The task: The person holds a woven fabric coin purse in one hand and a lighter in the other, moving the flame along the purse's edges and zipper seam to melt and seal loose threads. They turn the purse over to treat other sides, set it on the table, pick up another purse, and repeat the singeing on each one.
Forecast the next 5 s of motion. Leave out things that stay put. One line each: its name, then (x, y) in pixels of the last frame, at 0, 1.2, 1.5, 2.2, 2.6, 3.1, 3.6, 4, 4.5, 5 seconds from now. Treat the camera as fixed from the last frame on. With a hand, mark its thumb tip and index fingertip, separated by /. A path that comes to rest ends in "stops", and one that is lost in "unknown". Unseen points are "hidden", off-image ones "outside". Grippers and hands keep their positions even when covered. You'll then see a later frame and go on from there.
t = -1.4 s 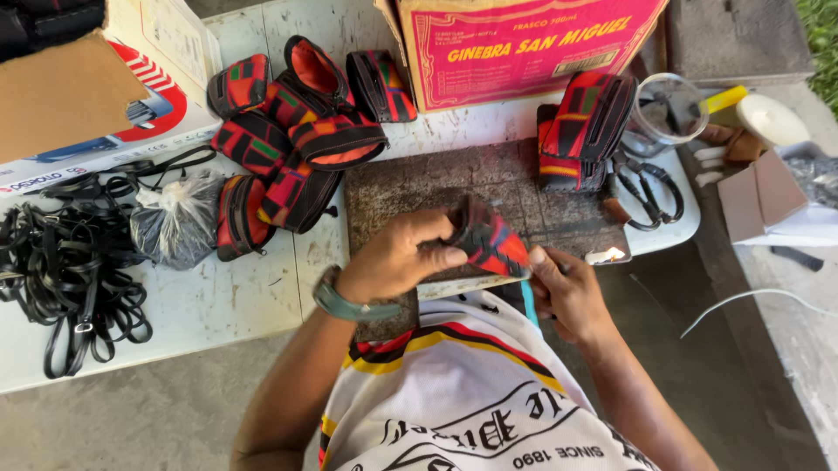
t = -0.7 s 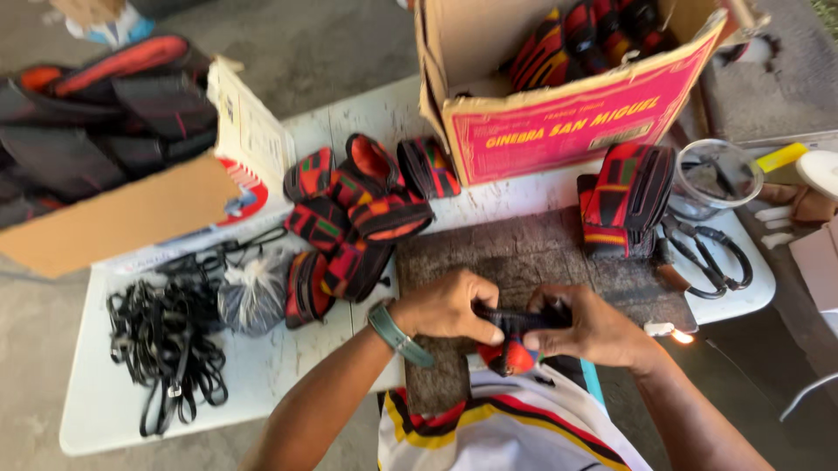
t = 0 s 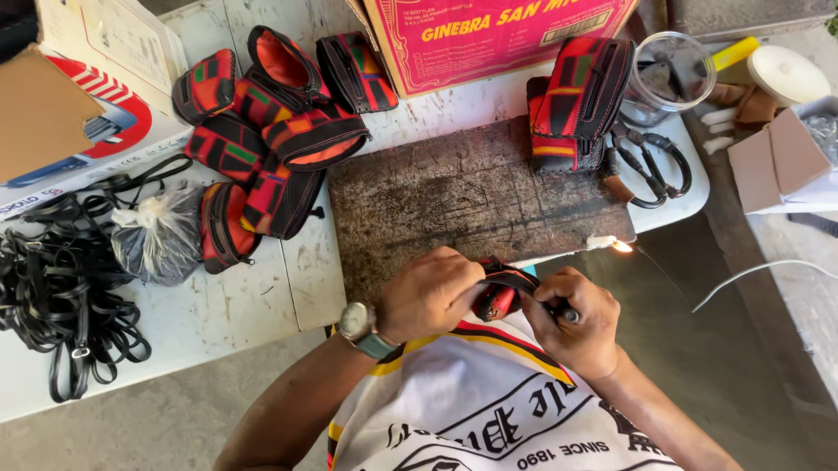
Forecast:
red and black woven coin purse: (499, 292) (551, 313) (542, 314) (572, 300) (562, 297) (550, 289) (542, 286) (537, 285) stops
dark metal rod tool: (563, 311) (611, 333) (607, 326) (678, 326) (668, 314) (652, 306) (646, 306) (641, 304) stops
left hand: (479, 289)/(480, 277) (540, 329)/(557, 318) (539, 325)/(549, 317) (562, 282)/(580, 266) (544, 266)/(556, 253) (535, 263)/(540, 252) (536, 257)/(535, 249) (534, 258)/(533, 248) stops
right hand: (522, 294)/(545, 294) (587, 345)/(575, 303) (569, 320)/(561, 308) (732, 294)/(680, 309) (674, 311)/(665, 307) (653, 308)/(658, 300) (646, 307)/(651, 299) (640, 307)/(647, 299) stops

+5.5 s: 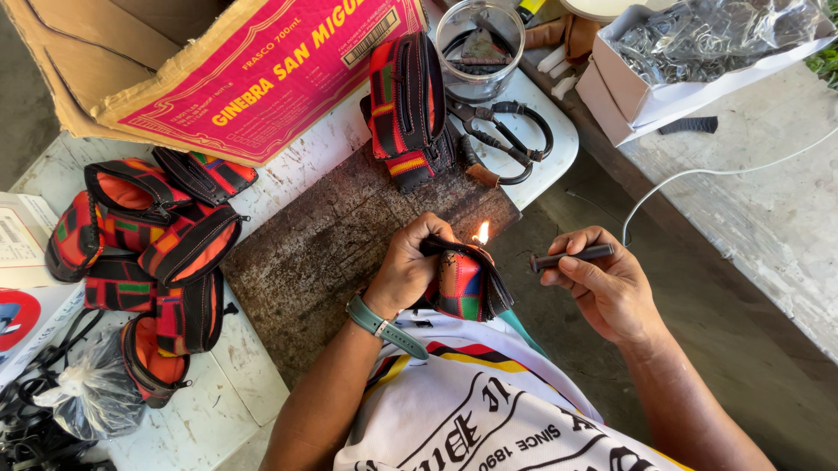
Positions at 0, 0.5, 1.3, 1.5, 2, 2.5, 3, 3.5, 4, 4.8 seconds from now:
red and black woven coin purse: (466, 280) (466, 281) (468, 305) (456, 311) (443, 316) (433, 321) (404, 310) (366, 310) (360, 316) (378, 296)
dark metal rod tool: (572, 258) (570, 258) (555, 262) (532, 259) (509, 287) (493, 313) (566, 274) (499, 269) (452, 362) (445, 272)
left hand: (453, 253)/(449, 247) (452, 253)/(448, 247) (438, 299)/(441, 299) (425, 305)/(436, 310) (425, 306)/(428, 311) (417, 316)/(418, 321) (382, 322)/(377, 331) (361, 326)/(351, 346) (357, 330)/(339, 358) (343, 300)/(328, 267)
right hand: (571, 260)/(574, 250) (569, 260)/(572, 250) (560, 264)/(555, 246) (535, 255)/(530, 244) (498, 303)/(507, 276) (468, 330)/(489, 304) (546, 289)/(580, 256) (488, 272)/(480, 257) (444, 330)/(387, 315) (424, 303)/(425, 277)

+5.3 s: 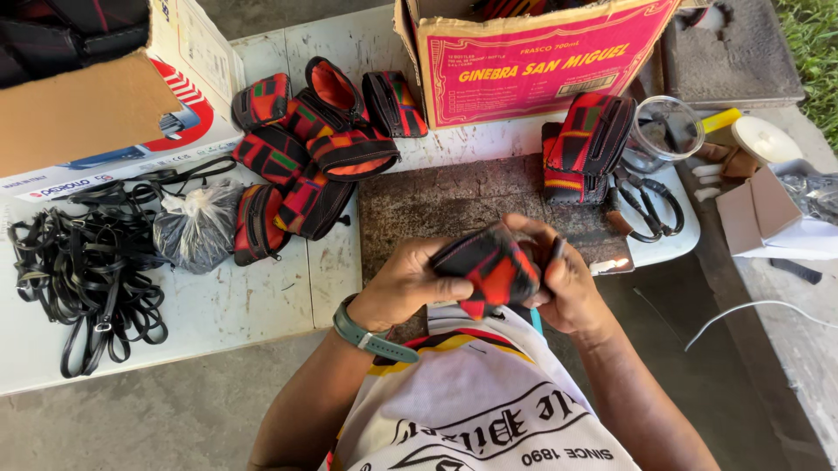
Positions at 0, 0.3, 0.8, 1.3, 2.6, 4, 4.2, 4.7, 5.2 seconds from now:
red and black woven coin purse: (490, 270) (490, 263) (486, 245) (449, 206) (499, 260) (490, 248) (476, 223) (480, 237) (470, 237)
dark metal rod tool: (554, 258) (546, 259) (549, 275) (524, 282) (562, 288) (565, 280) (545, 256) (551, 261) (549, 275)
left hand: (470, 289)/(481, 264) (490, 272)/(489, 264) (481, 262)/(484, 218) (453, 228)/(442, 187) (472, 288)/(496, 272) (441, 226)/(447, 189) (390, 198)/(429, 175) (413, 208)/(429, 187) (425, 231)/(419, 185)
right hand: (559, 263)/(514, 229) (509, 266)/(506, 249) (562, 240)/(522, 249) (506, 275)/(498, 260) (537, 292)/(526, 258) (524, 283)/(534, 242) (510, 259)/(520, 216) (517, 267)/(528, 227) (580, 249)/(528, 233)

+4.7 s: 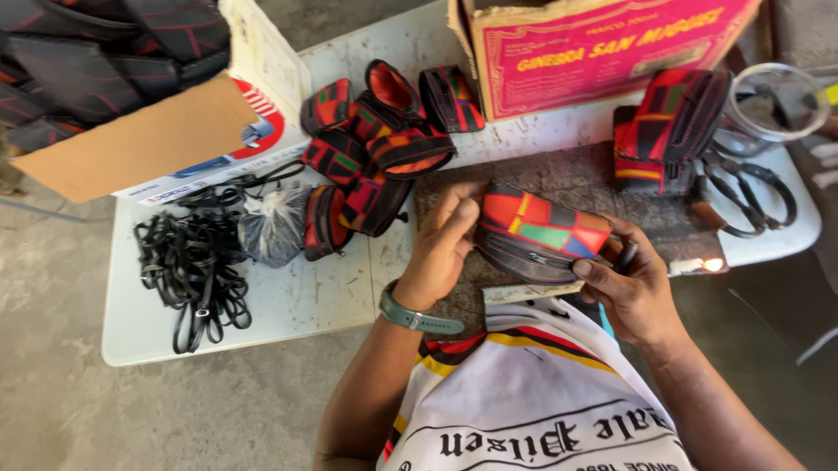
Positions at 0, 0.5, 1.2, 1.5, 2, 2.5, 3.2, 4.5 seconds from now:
red and black woven coin purse: (542, 233) (531, 233) (554, 278) (626, 317) (649, 343) (634, 359) (531, 247) (548, 235)
dark metal rod tool: (623, 258) (621, 274) (630, 286) (702, 326) (720, 348) (719, 366) (629, 310) (606, 270)
left hand: (470, 204)/(487, 182) (483, 227)/(477, 180) (542, 279)/(536, 224) (644, 297)/(633, 278) (661, 315)/(644, 309) (644, 358)/(638, 335) (519, 228)/(507, 227) (538, 237)/(531, 198)
right hand: (583, 265)/(598, 221) (658, 246)/(596, 228) (582, 300)/(590, 273) (650, 317)/(655, 302) (665, 328)/(670, 324) (663, 351)/(667, 346) (592, 299)/(608, 299) (570, 270)/(588, 275)

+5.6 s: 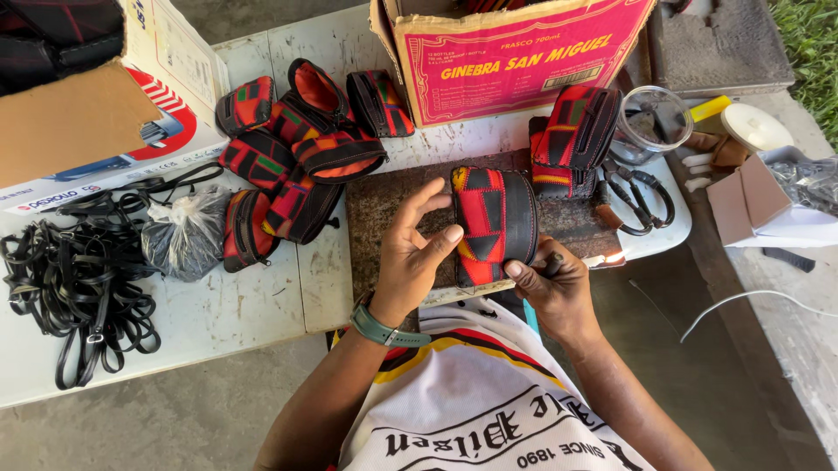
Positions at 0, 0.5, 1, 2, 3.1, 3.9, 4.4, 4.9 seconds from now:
red and black woven coin purse: (495, 225) (486, 222) (488, 222) (472, 253) (602, 359) (606, 357) (585, 360) (577, 353)
dark metal rod tool: (550, 266) (548, 255) (550, 260) (542, 258) (641, 318) (641, 310) (635, 325) (633, 323)
left hand: (458, 230)/(441, 182) (458, 215)/(458, 186) (469, 229)/(464, 186) (465, 241)/(456, 192) (592, 316)/(593, 307) (597, 313)/(594, 304) (585, 330)/(567, 311) (577, 320)/(557, 294)
right hand: (512, 267)/(520, 270) (516, 252)/(529, 265) (513, 258)/(520, 269) (507, 264)/(520, 222) (612, 314)/(591, 310) (617, 307)/(592, 306) (598, 328)/(593, 319) (596, 317)/(599, 319)

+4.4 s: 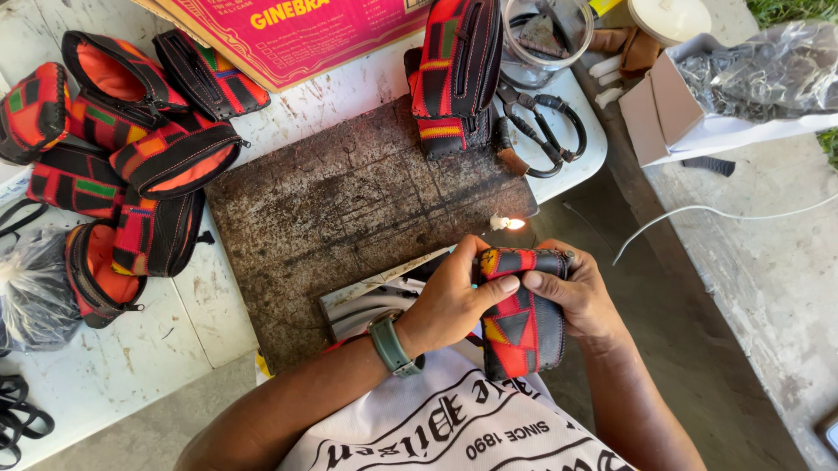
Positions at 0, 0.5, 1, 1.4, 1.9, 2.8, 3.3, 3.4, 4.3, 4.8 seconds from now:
red and black woven coin purse: (521, 309) (514, 303) (434, 261) (358, 216) (391, 224) (319, 178) (314, 175) (388, 211) (383, 231) (366, 213)
dark metal rod tool: (567, 260) (565, 257) (541, 274) (467, 225) (452, 211) (450, 229) (458, 220) (456, 233) (471, 212) (471, 231)
left hand: (515, 282)/(498, 262) (505, 275)/(484, 247) (415, 241)/(394, 217) (335, 206)/(305, 182) (319, 197)/(342, 183) (276, 175)/(270, 158) (317, 202)/(308, 183) (385, 248)/(379, 239) (381, 246)/(381, 209) (355, 223)/(343, 179)
right hand: (530, 272)/(526, 261) (529, 259)/(533, 258) (488, 310)/(512, 226) (421, 256)/(433, 176) (426, 221)/(412, 203) (448, 192)/(402, 183) (459, 182)/(409, 178) (455, 188)/(407, 192) (435, 223)/(419, 202) (467, 196)/(427, 197)

